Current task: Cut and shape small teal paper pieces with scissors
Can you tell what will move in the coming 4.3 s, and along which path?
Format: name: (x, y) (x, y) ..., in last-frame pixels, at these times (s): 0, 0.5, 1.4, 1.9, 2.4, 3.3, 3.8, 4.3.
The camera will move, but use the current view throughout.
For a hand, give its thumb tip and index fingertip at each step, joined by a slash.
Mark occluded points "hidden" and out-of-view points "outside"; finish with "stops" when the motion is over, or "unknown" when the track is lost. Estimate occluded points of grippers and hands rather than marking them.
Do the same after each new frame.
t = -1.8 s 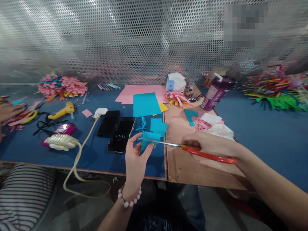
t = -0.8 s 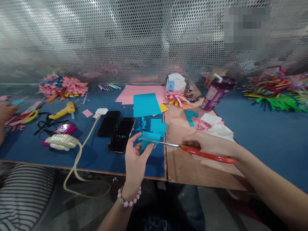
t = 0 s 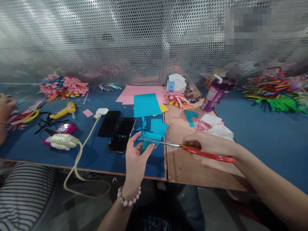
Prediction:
left hand: (153, 143)/(142, 133) (150, 142)/(142, 133) (149, 142)/(147, 148) (150, 142)/(150, 145) (153, 143)/(155, 140) stops

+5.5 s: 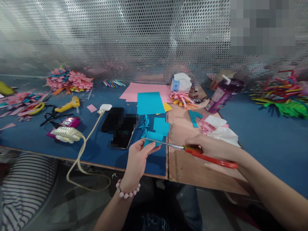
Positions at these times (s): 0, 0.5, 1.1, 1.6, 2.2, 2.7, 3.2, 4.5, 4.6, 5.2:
large scissors with red and yellow handles: (188, 150) (187, 128) (168, 137) (176, 133) (187, 139) (189, 151) (188, 150) (185, 154) stops
small teal paper piece: (153, 140) (150, 144) (159, 153) (160, 146) (156, 144) (151, 141) (151, 141) (155, 129) stops
left hand: (155, 142)/(157, 140) (157, 141)/(155, 144) (171, 155)/(169, 157) (158, 142)/(158, 146) (156, 140)/(151, 144) (154, 139)/(148, 141) (153, 139)/(146, 142) (156, 127)/(158, 125) stops
right hand: (198, 150)/(198, 154) (184, 135)/(190, 136) (165, 151)/(168, 145) (168, 145)/(173, 144) (188, 144)/(192, 148) (197, 151)/(193, 157) (192, 152)/(193, 158) (183, 159)/(185, 162) (184, 160)/(186, 162) (185, 163)/(187, 164)

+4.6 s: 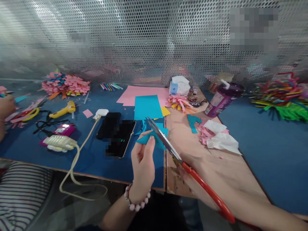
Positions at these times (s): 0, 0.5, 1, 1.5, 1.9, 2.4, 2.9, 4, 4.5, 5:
large scissors with red and yellow handles: (184, 165) (184, 167) (184, 169) (183, 168) (186, 170) (186, 164) (185, 158) (179, 170) stops
small teal paper piece: (151, 138) (151, 139) (151, 139) (151, 140) (154, 140) (153, 139) (150, 146) stops
left hand: (152, 136)/(154, 133) (152, 137)/(155, 134) (153, 137)/(155, 134) (154, 137)/(156, 134) (157, 137)/(159, 134) (156, 139)/(158, 139) (146, 136)/(145, 151) (145, 139)/(144, 152) (145, 138)/(146, 151) (148, 138)/(142, 155)
right hand: (182, 173)/(184, 176) (183, 176)/(185, 178) (184, 179)/(184, 179) (179, 174)/(177, 174) (181, 172)/(183, 180) unknown

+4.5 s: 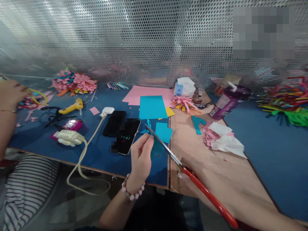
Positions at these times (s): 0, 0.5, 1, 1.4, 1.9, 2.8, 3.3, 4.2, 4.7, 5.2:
large scissors with red and yellow handles: (184, 169) (184, 168) (183, 139) (179, 139) (186, 137) stops
small teal paper piece: (156, 144) (158, 144) (155, 141) (163, 149) (164, 145) (165, 151) (170, 147) (179, 142) (180, 138) (180, 141)
left hand: (151, 136)/(151, 149) (154, 136)/(148, 152) (156, 141)/(158, 147) (165, 151)/(166, 150) (165, 151)/(160, 136) (165, 153)/(165, 148) (173, 154)/(168, 142) (181, 149)/(182, 137) (178, 142)/(179, 135) (177, 142)/(178, 138)
right hand: (179, 176)/(190, 185) (178, 171)/(182, 178) (186, 144)/(189, 142) (183, 144)/(184, 139) (169, 149)/(169, 156) (171, 164)/(165, 156) (176, 151)/(177, 154) (183, 141)/(183, 141) (180, 145)/(181, 133) (178, 145)/(180, 148)

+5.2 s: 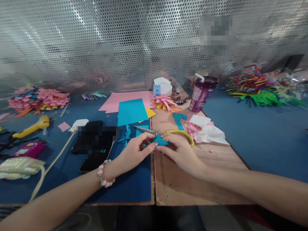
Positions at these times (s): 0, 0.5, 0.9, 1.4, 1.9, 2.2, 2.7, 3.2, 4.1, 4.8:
small teal paper piece: (159, 141) (158, 141) (158, 143) (159, 144) (158, 145) (158, 146) (158, 146) (157, 141) (156, 140) (147, 139)
left hand: (156, 144)/(158, 139) (156, 144)/(159, 140) (156, 143)/(158, 137) (155, 143)/(156, 143) (156, 144)/(157, 143) (155, 143)/(157, 143) (155, 144)/(157, 144) (152, 140)/(153, 140) (151, 138)/(152, 138) (150, 137)/(150, 133)
right hand: (157, 146)/(160, 150) (157, 146)/(157, 150) (159, 142)/(158, 144) (159, 143)/(159, 140) (159, 144)/(158, 141) (159, 143)/(158, 141) (159, 144)/(158, 141) (156, 141)/(157, 142) (155, 140)/(157, 145) (150, 140)/(152, 142)

